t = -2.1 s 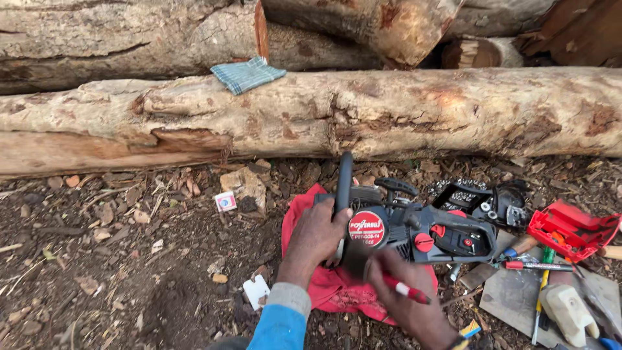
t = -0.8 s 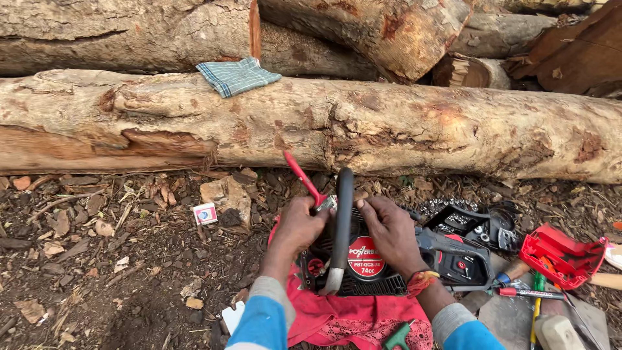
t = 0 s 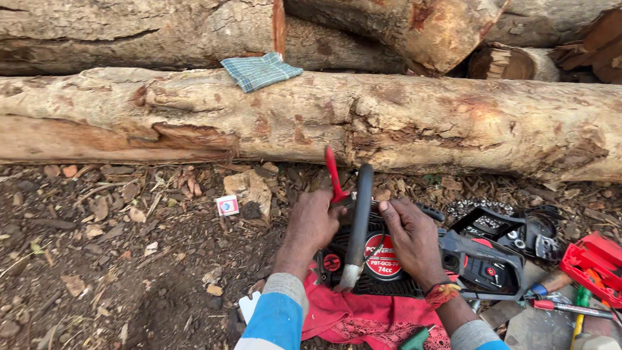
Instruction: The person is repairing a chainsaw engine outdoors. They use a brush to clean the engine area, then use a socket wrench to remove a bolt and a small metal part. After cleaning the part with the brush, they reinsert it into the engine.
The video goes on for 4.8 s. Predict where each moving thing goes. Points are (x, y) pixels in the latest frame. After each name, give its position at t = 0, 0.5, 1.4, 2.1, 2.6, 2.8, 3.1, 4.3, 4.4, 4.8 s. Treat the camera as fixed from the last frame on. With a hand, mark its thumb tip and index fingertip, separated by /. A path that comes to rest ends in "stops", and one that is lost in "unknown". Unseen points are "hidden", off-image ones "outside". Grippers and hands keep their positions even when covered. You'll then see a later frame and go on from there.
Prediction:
red-handled paintbrush: (339, 193) (319, 189) (300, 195) (328, 207) (295, 204) (329, 216) (306, 204) (322, 226) (317, 214) (323, 223)
left hand: (344, 208)/(336, 197) (324, 197)/(321, 186) (315, 210)/(307, 210) (331, 210)/(330, 214) (316, 222)/(308, 219) (339, 236)/(328, 229) (316, 216)/(312, 217) (343, 238)/(341, 247) (331, 228)/(323, 236) (340, 241)/(334, 249)

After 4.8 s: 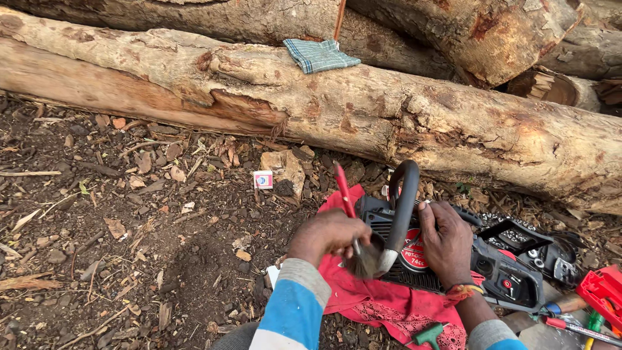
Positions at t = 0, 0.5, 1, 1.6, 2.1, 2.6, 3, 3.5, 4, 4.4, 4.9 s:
black and red chainsaw: (439, 253) (439, 251) (441, 266) (436, 253) (442, 250) (446, 249) (448, 255) (446, 257) (444, 258) (436, 266) (440, 255)
red-handled paintbrush: (352, 216) (354, 196) (468, 213) (428, 233) (494, 238) (441, 278) (495, 335) (470, 336) (549, 313) (546, 329) (530, 317)
left hand: (367, 236)/(358, 243) (372, 219)/(362, 223) (469, 236)/(452, 226) (395, 185)/(392, 194) (400, 246)/(382, 210) (403, 237)/(384, 213) (417, 209)/(397, 214) (417, 196)/(396, 198) (412, 188)/(403, 191) (421, 185)/(410, 198) (446, 178)/(415, 211)
right hand: (423, 205)/(426, 214) (426, 204)/(421, 203) (443, 240)/(452, 220) (413, 234)/(416, 221) (472, 233)/(476, 217) (418, 274)/(426, 255) (470, 320)/(475, 302) (448, 324)/(448, 313) (539, 296)/(532, 302) (539, 308)/(528, 308) (521, 292)/(513, 291)

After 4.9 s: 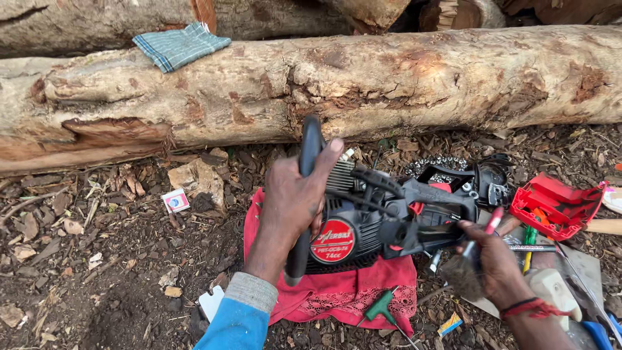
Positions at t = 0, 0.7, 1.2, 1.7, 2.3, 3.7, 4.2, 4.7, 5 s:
black and red chainsaw: (374, 219) (336, 244) (341, 239) (346, 248) (345, 256) (341, 248) stops
red-handled paintbrush: (476, 246) (469, 245) (449, 249) (471, 276) (542, 287) (519, 291) (537, 279) (468, 291) (475, 297)
left hand: (334, 149)/(317, 193) (315, 213)/(295, 227) (310, 217)/(296, 217) (306, 222)/(296, 215) (301, 221)/(292, 213) (401, 248)/(425, 244) (428, 308)/(431, 306) (442, 318)/(443, 306) (427, 318)/(428, 304)
right hand: (464, 225)/(458, 226) (472, 214)/(454, 227) (419, 246)/(413, 241) (460, 254)/(453, 253) (551, 248)/(519, 260) (488, 260)/(475, 256) (513, 258)/(513, 262) (448, 287)/(450, 282) (524, 269)/(532, 259)

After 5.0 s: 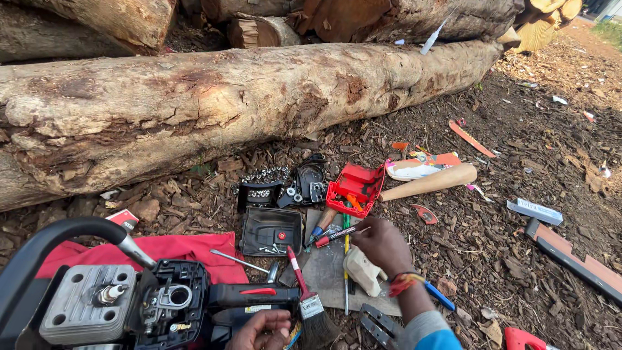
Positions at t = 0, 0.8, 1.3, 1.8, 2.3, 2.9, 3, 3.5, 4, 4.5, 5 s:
black and red chainsaw: (144, 311) (144, 311) (144, 311) (144, 311) (144, 311) (144, 311) (144, 311) (144, 311) (135, 291) (90, 295) (90, 295)
red-handled paintbrush: (307, 296) (307, 296) (307, 296) (307, 296) (307, 296) (307, 296) (303, 281) (311, 284) (295, 257) (306, 235) (279, 270)
small dark engine part: hidden hidden hidden hidden hidden (231, 316) (235, 315) (124, 302) outside outside (224, 310)
cream plastic air filter cover: (363, 269) (395, 274) (380, 280) stops
left hand: (289, 326)/(289, 311) (281, 313)/(284, 305) (273, 305)/(275, 293) (271, 309)/(275, 303) (271, 319)/(279, 313) (214, 320)/(239, 297) (219, 320)/(240, 295) outside (4, 246)/outside (36, 250)/(18, 249) (201, 296)/(225, 287)
right hand: (347, 246)/(353, 235) (382, 275)/(399, 242) (376, 224)/(379, 213) (387, 206)/(388, 207) (385, 212)/(383, 221) (306, 264)/(315, 256) (309, 269)/(313, 258) (292, 272)/(306, 277) (282, 247)/(291, 248) (308, 208)/(299, 222) (308, 251)/(310, 248)

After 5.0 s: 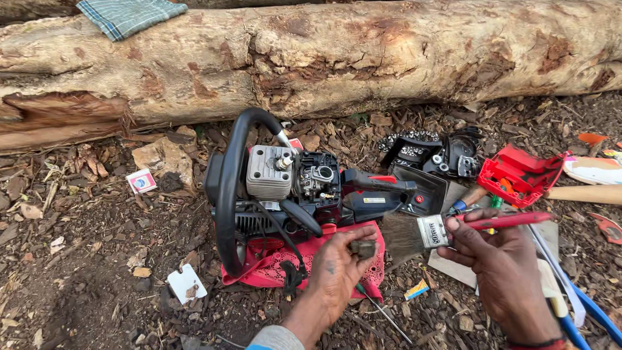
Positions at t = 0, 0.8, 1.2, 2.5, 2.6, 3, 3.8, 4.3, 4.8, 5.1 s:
red-handled paintbrush: (457, 227) (422, 233) (445, 229) (410, 255) (410, 251) (412, 261) (442, 256) (433, 263) (439, 262) (452, 248)
small dark engine part: (363, 249) (360, 261) (354, 253) hidden hidden hidden (360, 256) (359, 257) (359, 255) (357, 252)
left hand: (348, 230)/(367, 230) (359, 245)/(371, 245) (358, 242)/(368, 231) (341, 217)/(365, 222) (342, 221)/(365, 225) (343, 224)/(359, 219) (331, 217)/(357, 216) (332, 216)/(356, 218) (340, 222)/(355, 220) (355, 233)/(354, 212)
right hand: (464, 224)/(465, 222) (424, 232)/(420, 218) (444, 227)/(446, 210) (378, 249)/(380, 241) (382, 246)/(384, 241) (394, 243)/(393, 245) (413, 248)/(407, 249) (409, 259)/(403, 260) (418, 260)/(409, 263) (428, 233)/(420, 235)

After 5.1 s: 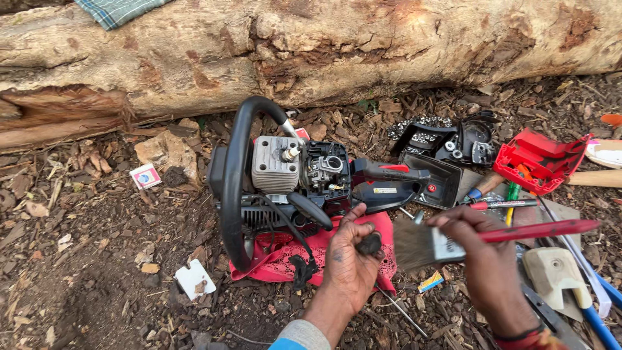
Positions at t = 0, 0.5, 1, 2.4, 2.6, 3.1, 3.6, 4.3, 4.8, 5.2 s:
red-handled paintbrush: (471, 239) (461, 230) (433, 265) stops
small dark engine part: (368, 244) (378, 253) (370, 235) (384, 227) (384, 223) (383, 220) (381, 216) (372, 213) stops
metal T-shaped socket wrench: (409, 214) (409, 214) (409, 214) (440, 230) (488, 234) (496, 204) (461, 226) (446, 229) stops
left hand: (366, 225)/(365, 203) (375, 235)/(375, 211) (375, 231)/(377, 209) (390, 231)/(393, 216) (390, 229)/(393, 214) (382, 224)/(384, 217) (372, 210)/(379, 196) (368, 206)/(377, 195) stops
right hand: (443, 223)/(434, 226) (445, 215)/(443, 234) (407, 262)/(411, 260) (448, 246)/(450, 247) (495, 245)/(494, 238) (513, 229)/(519, 217) (493, 222)/(482, 220) (446, 240)/(444, 232) (444, 236)/(442, 229) (442, 237)/(440, 233)

